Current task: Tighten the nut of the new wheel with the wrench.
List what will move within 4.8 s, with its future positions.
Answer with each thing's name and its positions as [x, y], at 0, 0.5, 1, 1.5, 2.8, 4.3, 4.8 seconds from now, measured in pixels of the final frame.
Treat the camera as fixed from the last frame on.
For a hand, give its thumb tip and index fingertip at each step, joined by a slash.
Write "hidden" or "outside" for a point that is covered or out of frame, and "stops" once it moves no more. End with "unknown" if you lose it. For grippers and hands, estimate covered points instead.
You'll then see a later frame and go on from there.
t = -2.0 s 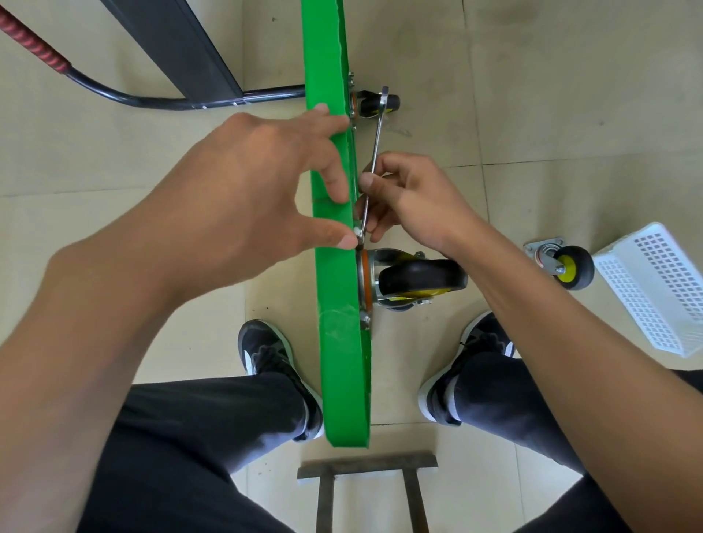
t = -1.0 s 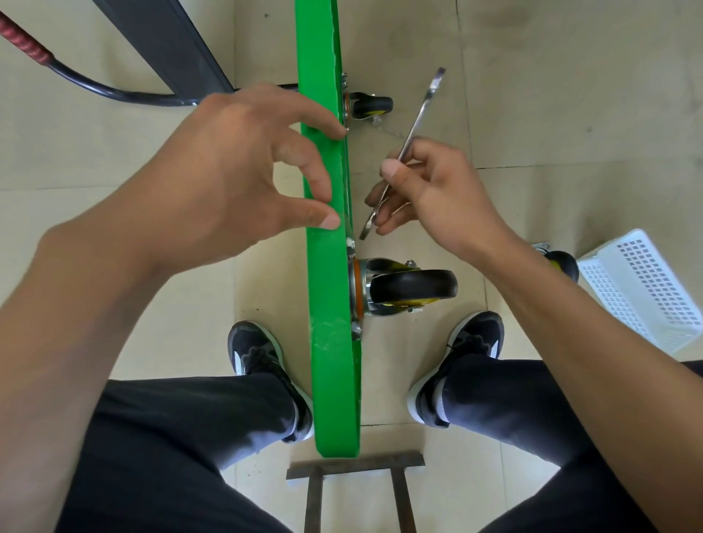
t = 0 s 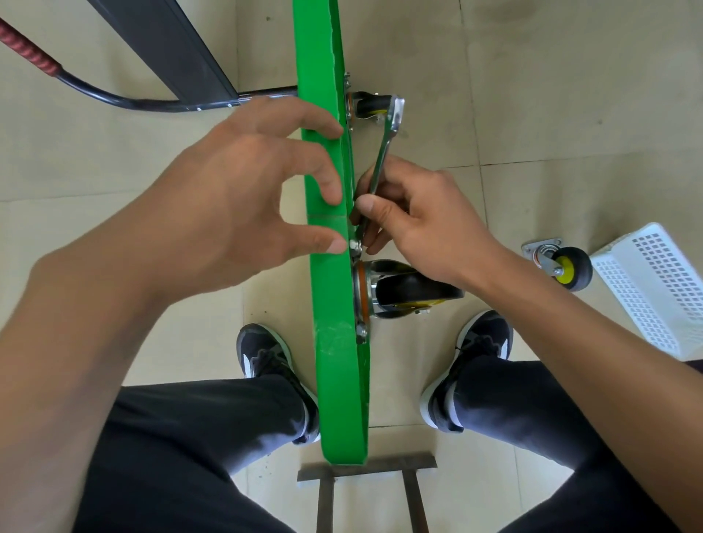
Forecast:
silver open-end wrench: [377, 175] [376, 165] [373, 179] [373, 209] [380, 190] [374, 170] [372, 171]
right hand: [363, 200]/[364, 200] [367, 191]/[364, 195] [362, 193]/[361, 204] [363, 210]/[364, 223] [367, 195]/[369, 209] [362, 193]/[358, 196] [360, 192]/[367, 210]

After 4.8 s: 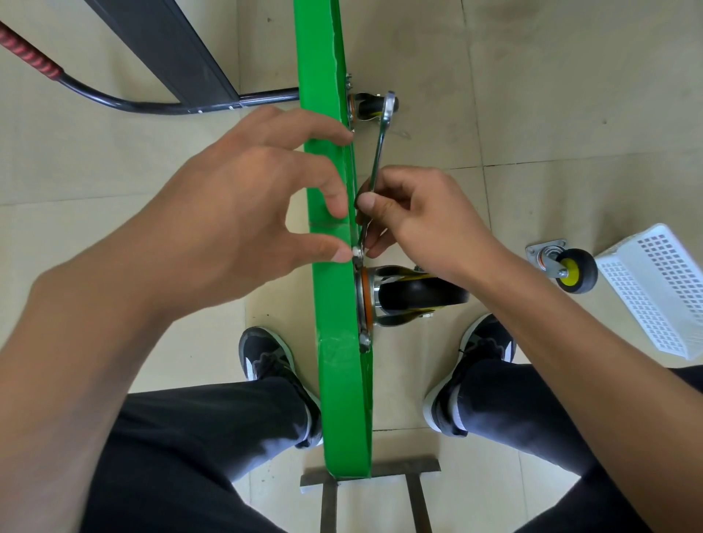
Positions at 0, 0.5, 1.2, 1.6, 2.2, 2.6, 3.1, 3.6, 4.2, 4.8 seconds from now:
silver open-end wrench: [375, 176] [364, 181] [383, 212] [381, 176] [370, 172] [371, 186] [372, 218] [370, 169] [370, 180] [373, 231]
right hand: [363, 197]/[370, 215] [357, 202]/[368, 223] [373, 207]/[371, 221] [366, 202]/[368, 210] [361, 196]/[364, 208] [361, 197]/[364, 216] [363, 220]/[361, 230] [361, 190]/[365, 205] [362, 201]/[367, 219] [364, 232]/[363, 245]

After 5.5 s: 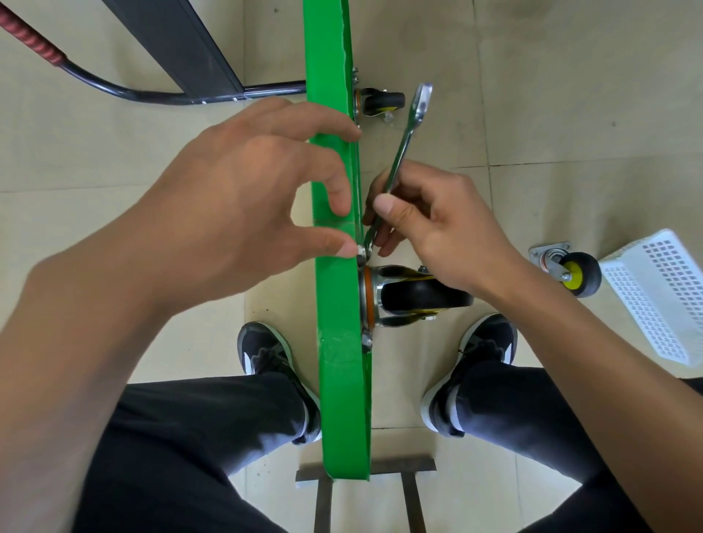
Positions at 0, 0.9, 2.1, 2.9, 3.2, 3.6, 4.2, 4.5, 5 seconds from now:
silver open-end wrench: [394, 171] [380, 174] [376, 204] [403, 152] [386, 170] [385, 172] [383, 171] [378, 179] [369, 184]
right hand: [379, 199]/[378, 206] [366, 198]/[371, 214] [367, 207]/[365, 226] [386, 173]/[381, 187] [372, 197]/[373, 205] [372, 197]/[376, 206] [373, 197]/[371, 209] [366, 193]/[370, 214] [362, 194]/[360, 217]

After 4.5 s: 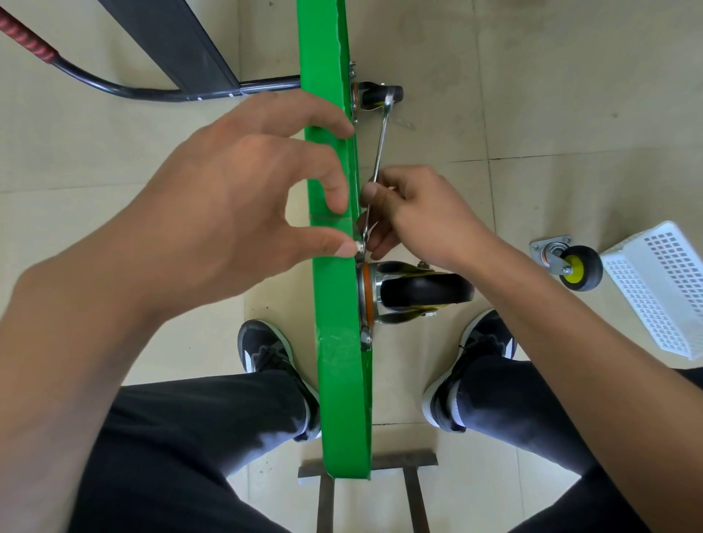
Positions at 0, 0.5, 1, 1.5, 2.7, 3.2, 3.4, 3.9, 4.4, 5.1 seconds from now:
silver open-end wrench: [376, 174] [367, 179] [367, 220] [403, 157] [383, 177] [377, 164] [381, 180] [384, 174] [378, 180] [378, 215]
right hand: [364, 188]/[368, 210] [360, 190]/[358, 213] [360, 220]/[354, 241] [385, 182]/[380, 197] [370, 196]/[374, 198] [361, 172]/[372, 199] [365, 173]/[371, 204] [370, 171]/[373, 205] [368, 173]/[366, 202] [370, 206]/[371, 230]

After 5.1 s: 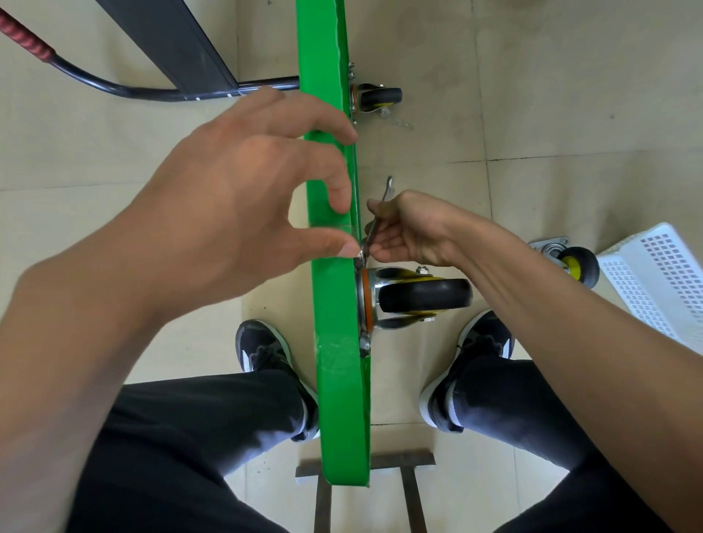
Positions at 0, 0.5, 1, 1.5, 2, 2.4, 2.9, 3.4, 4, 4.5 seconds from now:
silver open-end wrench: [377, 218] [372, 247] [392, 221] [381, 175] [369, 183] [366, 178] [365, 191] [363, 209] [408, 178] [511, 210]
left hand: [364, 246]/[342, 211] [363, 250]/[342, 214] [366, 250]/[344, 215] [364, 248]/[342, 213] [363, 251]/[342, 213] [361, 250]/[341, 213] [364, 248]/[342, 213] [364, 248]/[342, 213] [366, 251]/[341, 224] [447, 268]/[434, 225]
right hand: [368, 208]/[369, 232] [367, 243]/[361, 256] [388, 205]/[381, 227] [366, 177]/[372, 196] [357, 190]/[368, 216] [353, 184]/[359, 219] [351, 181]/[355, 215] [356, 197]/[357, 231] [401, 155]/[396, 186] [494, 207]/[497, 230]

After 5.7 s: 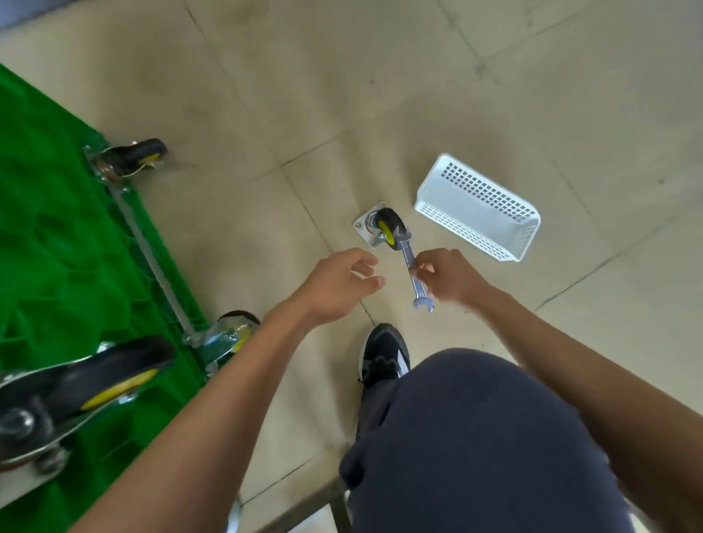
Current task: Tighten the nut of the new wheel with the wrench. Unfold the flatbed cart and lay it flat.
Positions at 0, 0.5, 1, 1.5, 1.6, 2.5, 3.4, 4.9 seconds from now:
silver open-end wrench: [413, 269] [422, 302] [402, 290] stops
left hand: [385, 275]/[379, 262] [383, 292]/[381, 285] [376, 295]/[375, 289] [331, 266]/[326, 248] [294, 261]/[288, 234] outside unknown
right hand: [417, 269]/[415, 278] [431, 308]/[431, 315] [423, 300]/[417, 301] [371, 256]/[361, 263] [342, 238]/[333, 248] outside unknown

